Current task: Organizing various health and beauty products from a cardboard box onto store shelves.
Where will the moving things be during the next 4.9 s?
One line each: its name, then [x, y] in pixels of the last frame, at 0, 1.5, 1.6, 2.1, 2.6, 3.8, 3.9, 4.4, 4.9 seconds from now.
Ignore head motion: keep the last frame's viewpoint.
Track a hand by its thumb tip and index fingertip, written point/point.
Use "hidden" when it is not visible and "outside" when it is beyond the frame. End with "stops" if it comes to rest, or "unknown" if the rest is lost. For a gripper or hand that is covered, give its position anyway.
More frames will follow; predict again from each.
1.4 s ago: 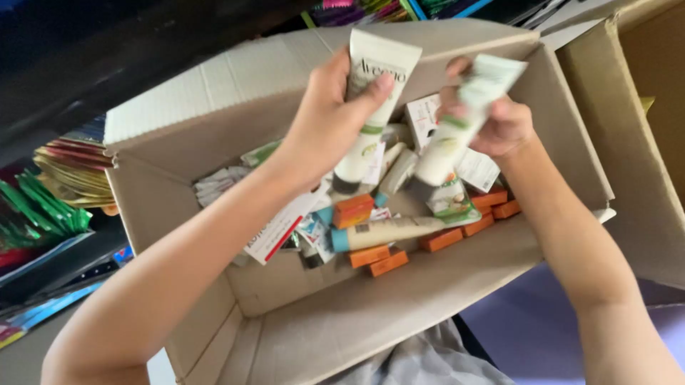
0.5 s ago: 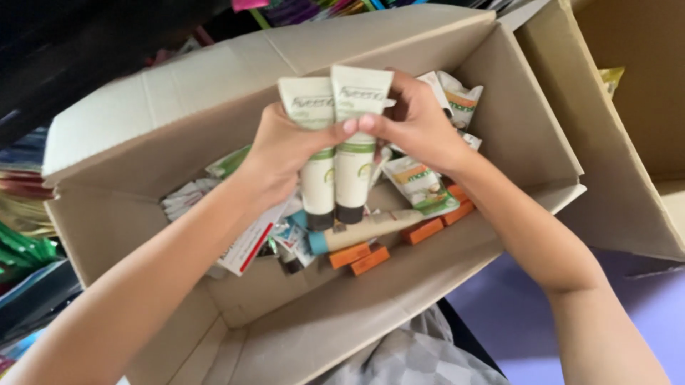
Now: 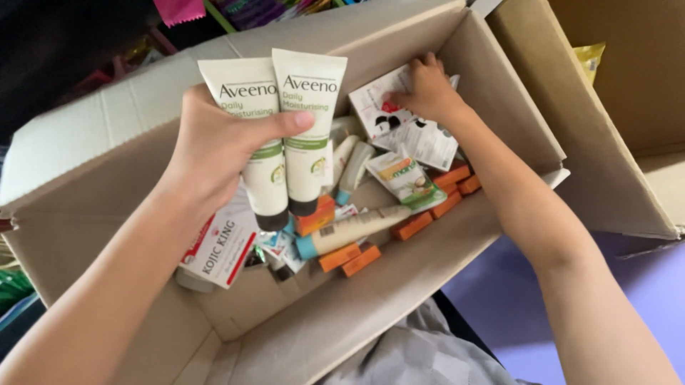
green-label Aveeno lotion tube: [255, 139] [252, 141] [249, 139] [246, 139] [235, 129] [246, 141] [248, 148] [217, 133] [226, 132]
green-label Aveeno lotion tube: [307, 130] [301, 131] [298, 129] [300, 128] [289, 115] [285, 134] [286, 139] [262, 122] [270, 122]
blue-label Aveeno lotion tube: hidden hidden hidden hidden hidden [356, 91] [337, 118] [285, 176] [285, 176]
long white soap multipack with faces: [383, 105] [382, 135] [385, 138] [328, 225] [307, 274] stops
left hand: [307, 123]/[301, 92] [303, 127]/[295, 97] [301, 125]/[294, 95] [300, 124]/[293, 94] [293, 112]/[280, 81] [291, 127]/[281, 98] [292, 134]/[283, 109] [269, 123]/[256, 91] [276, 126]/[260, 92]
right hand: [389, 98]/[411, 64] [392, 148]/[390, 117] [401, 159]/[392, 127] [325, 271]/[308, 262] [364, 122]/[352, 116] [380, 59]/[374, 52] [362, 75]/[356, 69] [367, 121]/[367, 112] [367, 150]/[374, 119]

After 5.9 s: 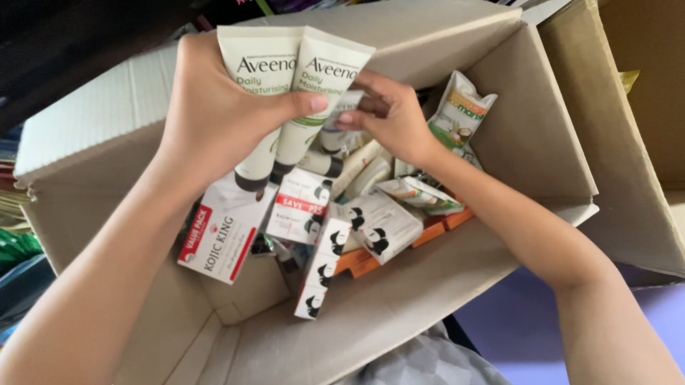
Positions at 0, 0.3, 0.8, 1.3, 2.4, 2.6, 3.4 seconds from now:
green-label Aveeno lotion tube: [259, 105] [242, 107] [243, 99] [236, 115] [222, 112] [240, 147] [246, 337]
green-label Aveeno lotion tube: [314, 102] [303, 103] [306, 94] [306, 104] [302, 94] [312, 136] [285, 252]
green-label Aveeno lotion tube: hidden hidden hidden [383, 136] [357, 178] stops
blue-label Aveeno lotion tube: hidden hidden hidden hidden hidden [473, 142] [513, 102]
left hand: [320, 102]/[308, 68] [311, 98]/[296, 62] [311, 92]/[295, 60] [311, 104]/[295, 69] [307, 92]/[283, 52] [312, 134]/[313, 98] [331, 162]/[311, 137]
right hand: [343, 111]/[334, 81] [344, 125]/[339, 115] [402, 176]/[391, 163] [393, 94]/[400, 96] [451, 167]/[452, 148] [476, 138]/[487, 122] [551, 65]/[557, 57]

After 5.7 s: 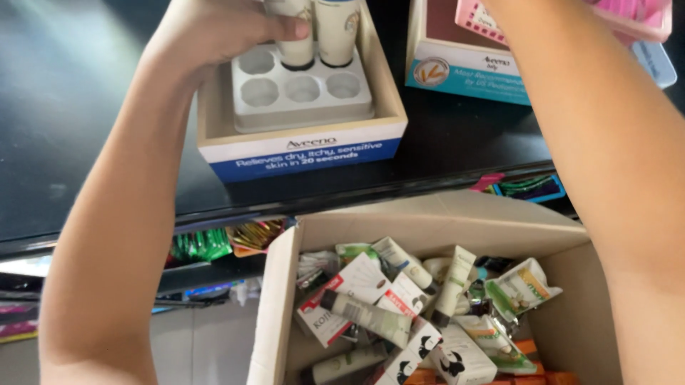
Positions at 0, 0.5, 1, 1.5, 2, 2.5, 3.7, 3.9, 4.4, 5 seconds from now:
green-label Aveeno lotion tube: [367, 315] [367, 315] [367, 315] [367, 315] [367, 315] [376, 311] [490, 249] stops
blue-label Aveeno lotion tube: [402, 262] [402, 262] [402, 262] [422, 272] [427, 252] [435, 207] [455, 232] [452, 240] [433, 246] [426, 237]
blue-label Aveeno lotion tube: [291, 21] [307, 36] [376, 105] hidden hidden hidden hidden hidden hidden hidden
long white soap multipack with faces: [410, 356] [410, 356] [410, 356] [410, 356] [410, 356] [410, 356] [410, 356] [410, 356] [410, 356] [463, 322]
white soap pack with red SAVE band: [404, 299] [404, 299] [404, 299] [404, 299] [404, 299] hidden [409, 306] [462, 297] [523, 305] hidden
left hand: [304, 35]/[290, 22] [312, 40]/[294, 21] [360, 224]/[374, 201] [422, 268]/[426, 266] [434, 268]/[443, 255] [455, 244]/[444, 221] [451, 262]/[449, 234] [448, 268]/[448, 237] [451, 270]/[449, 243] [448, 264]/[445, 235]

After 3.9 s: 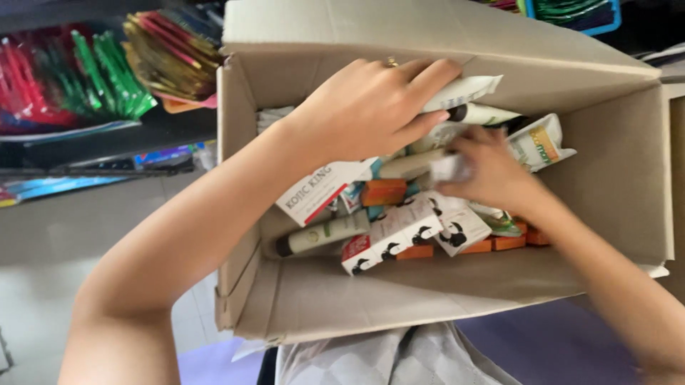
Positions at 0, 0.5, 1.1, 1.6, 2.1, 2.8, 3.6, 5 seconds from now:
blue-label Aveeno lotion tube: [449, 94] [451, 98] [447, 89] [451, 87] [439, 80] [434, 73] [430, 74] [404, 111]
long white soap multipack with faces: [393, 235] [393, 235] [445, 195] [543, 205] [541, 216] stops
white soap pack with red SAVE band: [449, 169] [510, 180] hidden hidden hidden hidden hidden hidden
small cream bottle with blue cap: hidden hidden [433, 133] [433, 133] [406, 155] [408, 224] stops
left hand: [441, 118]/[449, 66] [445, 121]/[448, 78] [443, 112]/[444, 66] [444, 110]/[447, 65] [437, 103]/[439, 56] [434, 96]/[425, 52] [434, 92]/[421, 43] [434, 81]/[422, 50]
right hand: [438, 193]/[446, 155] [505, 191]/[516, 164] [481, 205]/[469, 175] [571, 195]/[569, 180] [409, 165]/[388, 124] [408, 173]/[407, 171] [376, 185]/[380, 147] [566, 243]/[529, 148]

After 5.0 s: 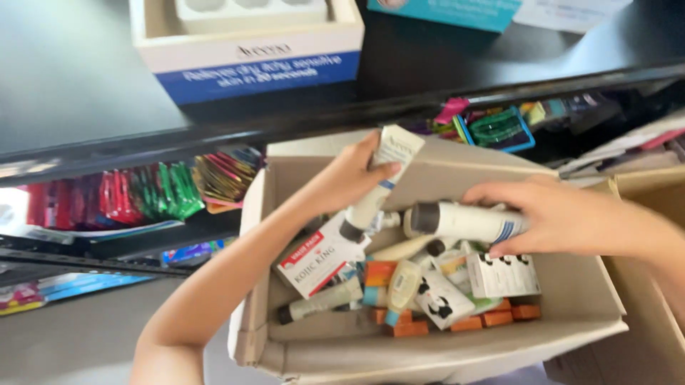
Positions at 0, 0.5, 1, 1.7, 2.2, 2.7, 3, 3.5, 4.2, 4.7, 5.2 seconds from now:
blue-label Aveeno lotion tube: [380, 182] [245, 153] outside outside hidden hidden hidden hidden hidden hidden hidden
blue-label Aveeno lotion tube: [471, 222] outside outside outside outside outside hidden hidden hidden hidden hidden
blue-label Aveeno lotion tube: hidden hidden hidden hidden hidden hidden hidden hidden [411, 239] [388, 212] [383, 202]
left hand: [395, 164]/[388, 150] [243, 153]/[266, 90] outside outside outside [243, 27]/[250, 12] [414, 256]/[400, 243] [389, 221]/[386, 218] [412, 232]/[425, 221] [410, 220]/[411, 207] [370, 213]/[370, 202]
right hand: [486, 256]/[457, 202] outside outside outside outside unknown

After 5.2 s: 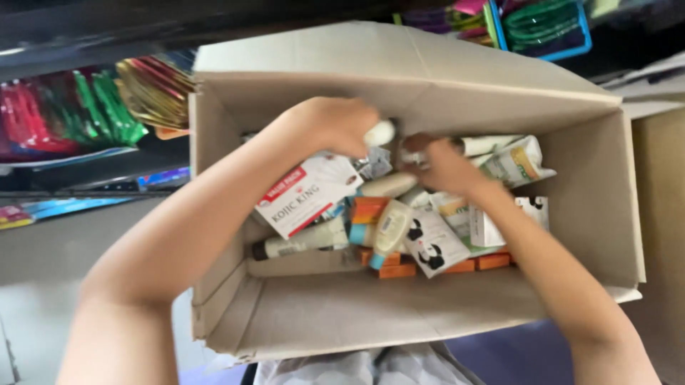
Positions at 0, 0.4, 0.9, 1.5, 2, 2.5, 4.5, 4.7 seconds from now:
blue-label Aveeno lotion tube: [369, 136] [372, 115] [376, 116] [375, 110] [379, 117] [374, 118] hidden hidden
red and white Kojic King soap box: [305, 195] [302, 205] [401, 167] [296, 199] stops
left hand: [353, 151]/[353, 136] [356, 133]/[360, 118] [360, 135]/[364, 120] [354, 128]/[352, 117] [358, 135]/[355, 128] [355, 138]/[356, 126] unknown
right hand: [405, 170]/[403, 148] [339, 203]/[343, 182] [442, 144]/[437, 145] [354, 230]/[343, 224] [324, 244]/[321, 243] [402, 223]/[387, 206] unknown

